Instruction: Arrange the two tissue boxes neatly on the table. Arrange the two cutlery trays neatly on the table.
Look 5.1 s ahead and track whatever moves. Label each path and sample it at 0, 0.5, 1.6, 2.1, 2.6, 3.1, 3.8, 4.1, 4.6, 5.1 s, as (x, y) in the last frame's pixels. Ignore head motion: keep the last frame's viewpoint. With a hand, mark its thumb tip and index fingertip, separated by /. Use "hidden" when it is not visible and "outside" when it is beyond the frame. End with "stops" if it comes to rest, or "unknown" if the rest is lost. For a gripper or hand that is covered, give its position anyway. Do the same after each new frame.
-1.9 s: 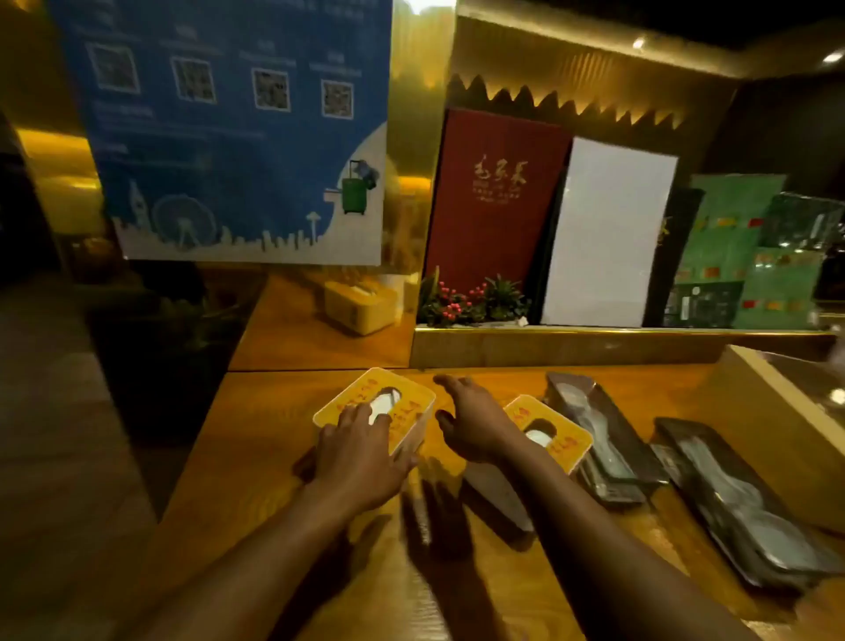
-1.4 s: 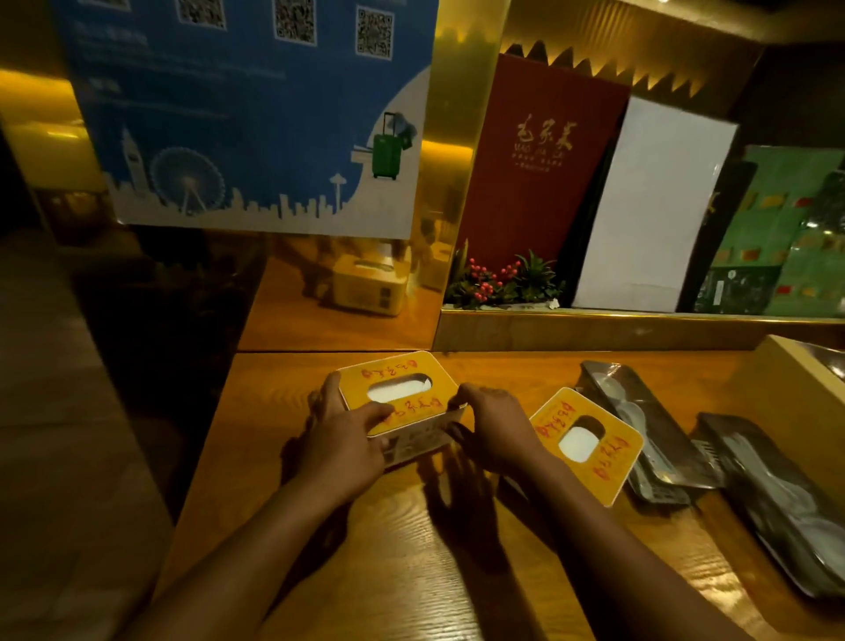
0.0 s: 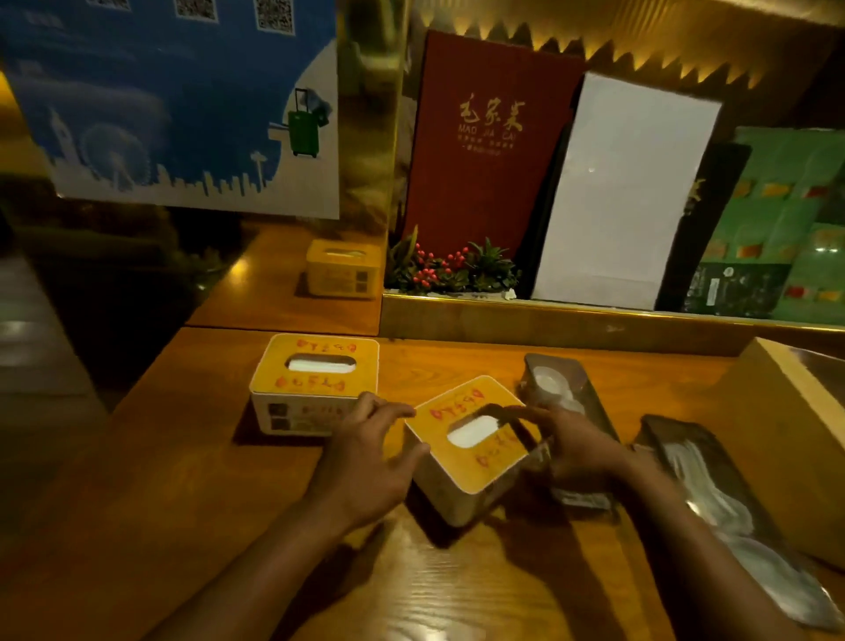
white tissue box with yellow lid: (471, 445) (451, 423) (438, 421) stops
gray cutlery tray with spoons and small cup: (568, 418) (568, 418) (566, 434) (557, 429) (555, 431) (559, 435) (555, 436) (549, 433) (544, 420) (544, 420)
gray cutlery tray with spoons and bowl: (726, 515) (726, 515) (726, 515) (726, 515) (722, 519) (665, 457) (636, 435) (646, 439) stops
tan utensil container with clear lid: (790, 430) (790, 430) (790, 430) (790, 430) (790, 430) (790, 430) (790, 430) (790, 430) (790, 430) outside
left hand: (430, 443)/(416, 404) (434, 451)/(417, 410) (550, 513)/(546, 472) (605, 529)/(566, 461) (617, 512)/(578, 470) (625, 518)/(589, 467) (635, 521)/(589, 470) (630, 515)/(575, 470) (778, 531)/(758, 474) outside
right hand: (514, 471)/(498, 408) (487, 454)/(502, 419) (563, 498)/(586, 447) (580, 496)/(582, 439) outside/(743, 503) (722, 528)/(702, 466) (681, 493)/(671, 443) (690, 495)/(679, 444) outside outside

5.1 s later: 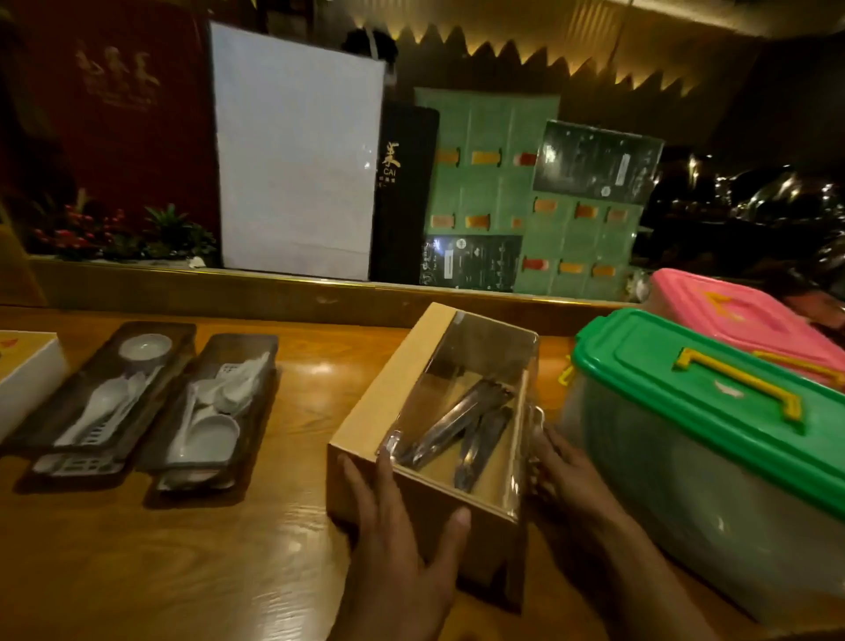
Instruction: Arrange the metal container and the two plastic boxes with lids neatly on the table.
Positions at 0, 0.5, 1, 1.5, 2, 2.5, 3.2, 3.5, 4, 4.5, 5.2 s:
tan utensil container with clear lid: (446, 430) (422, 398) (413, 373) (406, 372) (381, 371) stops
plastic box with green lid: (713, 449) (713, 449) (713, 449) (713, 449) (713, 449) (705, 438) (661, 415) (621, 387) (606, 363) stops
plastic box with pink lid: (746, 324) (746, 324) (746, 324) (746, 324) (746, 324) (746, 324) (746, 324) (746, 324) (746, 324) (730, 358) (773, 372)
left hand: (465, 502)/(371, 436) (389, 402)/(316, 362) (308, 336)/(313, 331) (300, 331)/(307, 322) (441, 341)/(428, 309) outside/(730, 405) (631, 379)/(598, 338) (588, 345)/(559, 312) (571, 321)/(547, 293) (760, 323)/(731, 288) outside/(770, 349)
right hand: (530, 430)/(521, 421) (504, 399)/(493, 401) (451, 404)/(443, 424) (447, 404)/(436, 418) (586, 408)/(571, 389) outside outside/(803, 398) (766, 422)/(743, 369) (726, 382)/(717, 343) (770, 377)/(767, 348) outside

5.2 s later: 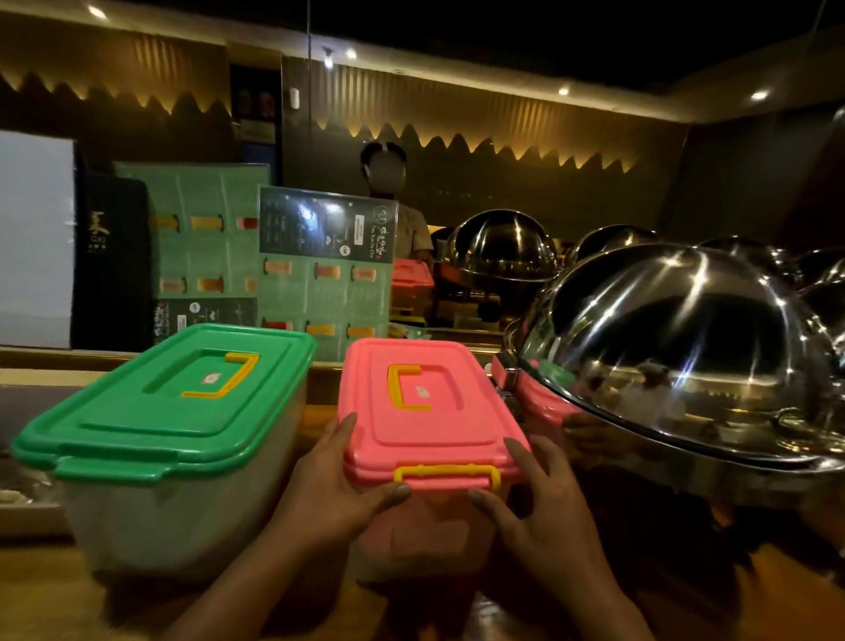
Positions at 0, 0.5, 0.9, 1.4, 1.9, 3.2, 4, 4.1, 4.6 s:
tan utensil container with clear lid: (29, 449) (29, 449) (29, 449) (29, 449) (29, 449) (29, 449) (29, 449) (29, 449) (11, 452)
plastic box with green lid: (178, 443) (178, 443) (178, 443) (189, 439) (216, 439) (276, 430) (281, 428) (287, 423) (287, 423)
plastic box with pink lid: (425, 443) (428, 428) (434, 428) (443, 422) stops
left hand: (409, 492)/(361, 414) (417, 461)/(383, 388) (419, 456)/(390, 390) (238, 419)/(229, 364) (123, 417)/(120, 393) (181, 405)/(185, 389) (138, 399)/(130, 366) (67, 404)/(65, 361) outside
right hand: (474, 490)/(505, 436) (473, 463)/(504, 423) (475, 463)/(509, 426) (249, 474)/(277, 421) (194, 473)/(255, 431) (278, 465)/(314, 435) (280, 469)/(304, 420) (202, 457)/(218, 405) (21, 478)/(63, 426)

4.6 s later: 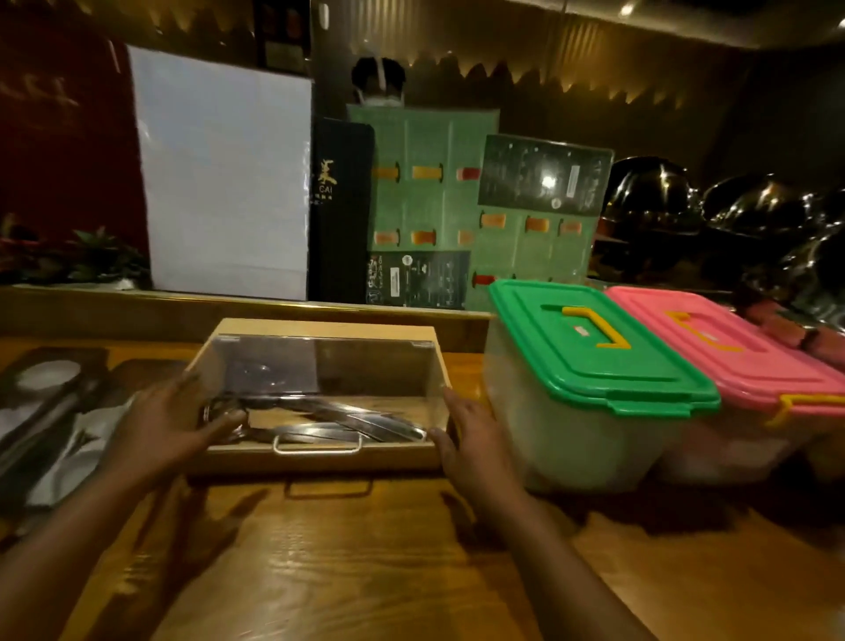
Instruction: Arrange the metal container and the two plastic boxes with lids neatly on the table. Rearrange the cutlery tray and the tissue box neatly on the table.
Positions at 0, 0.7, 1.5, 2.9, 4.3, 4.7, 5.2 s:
gray cutlery tray with spoons and small cup: (33, 410) (33, 410) (33, 410) (33, 410) (33, 410) (33, 410) (11, 414)
gray cutlery tray with spoons and bowl: (95, 436) (95, 436) (95, 436) (105, 438) (233, 419) (238, 418) (243, 417)
tan utensil container with clear lid: (321, 399) (371, 409) (394, 405) (416, 403) stops
left hand: (250, 420)/(203, 377) (288, 431)/(256, 378) (318, 428)/(283, 375) (105, 436)/(103, 400) (202, 429)/(211, 380) (206, 421)/(211, 372) (34, 398)/(46, 358)
right hand: (434, 425)/(447, 379) (482, 433)/(495, 400) (511, 422)/(515, 388) (161, 531)/(175, 466) (206, 474)/(238, 419) (207, 477)/(245, 425) outside

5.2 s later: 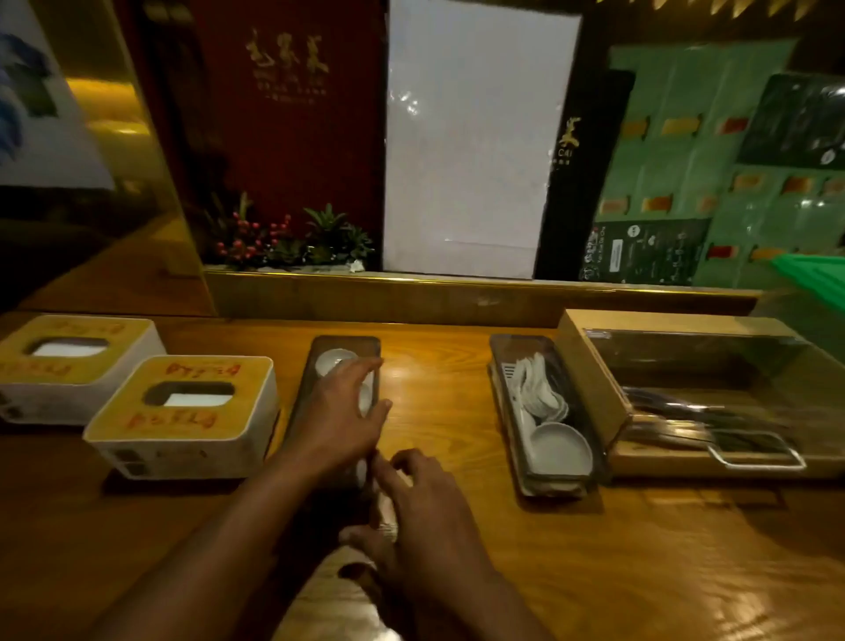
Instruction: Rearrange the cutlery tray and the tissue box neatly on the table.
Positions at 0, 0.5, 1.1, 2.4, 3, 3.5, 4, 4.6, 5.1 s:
white tissue box with yellow lid: (69, 366) (69, 366) (69, 366) (69, 366) (69, 366) (69, 366) (69, 366) (69, 366) outside
white tissue box with yellow lid: (186, 414) (186, 414) (186, 414) (186, 414) (218, 411) (323, 377) (357, 362) (343, 361) (343, 361)
gray cutlery tray with spoons and small cup: (337, 407) (390, 419) (456, 410) (462, 406) (450, 402) stops
left hand: (389, 397)/(379, 354) (369, 415)/(357, 371) (436, 399)/(440, 362) (408, 388)/(393, 344) (162, 417)/(152, 353) (293, 390)/(270, 341) (333, 370)/(315, 326) (197, 351)/(188, 305) (17, 354)/outside
right hand: (343, 531)/(369, 443) (413, 497)/(421, 443) (462, 484)/(477, 433) (431, 484)/(460, 432) (216, 441)/(252, 403) (337, 397)/(370, 370) (379, 381)/(409, 357) (326, 372)/(357, 343) (78, 402)/(103, 359)

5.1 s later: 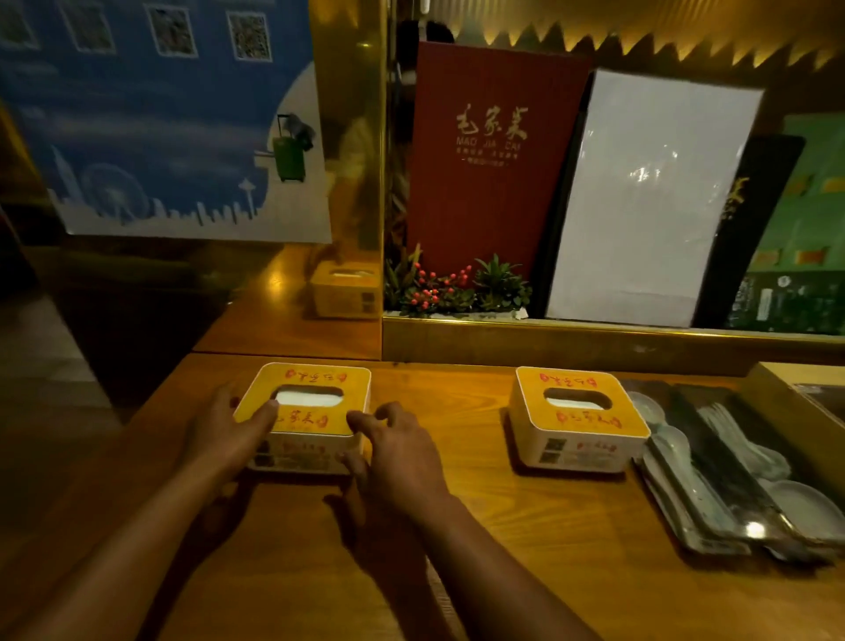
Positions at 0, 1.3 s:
white tissue box with yellow lid: (306, 414) (462, 409)
left hand: (276, 404)/(247, 383) (445, 408)/(413, 377)
right hand: (344, 454)/(353, 410) (502, 430)/(517, 416)

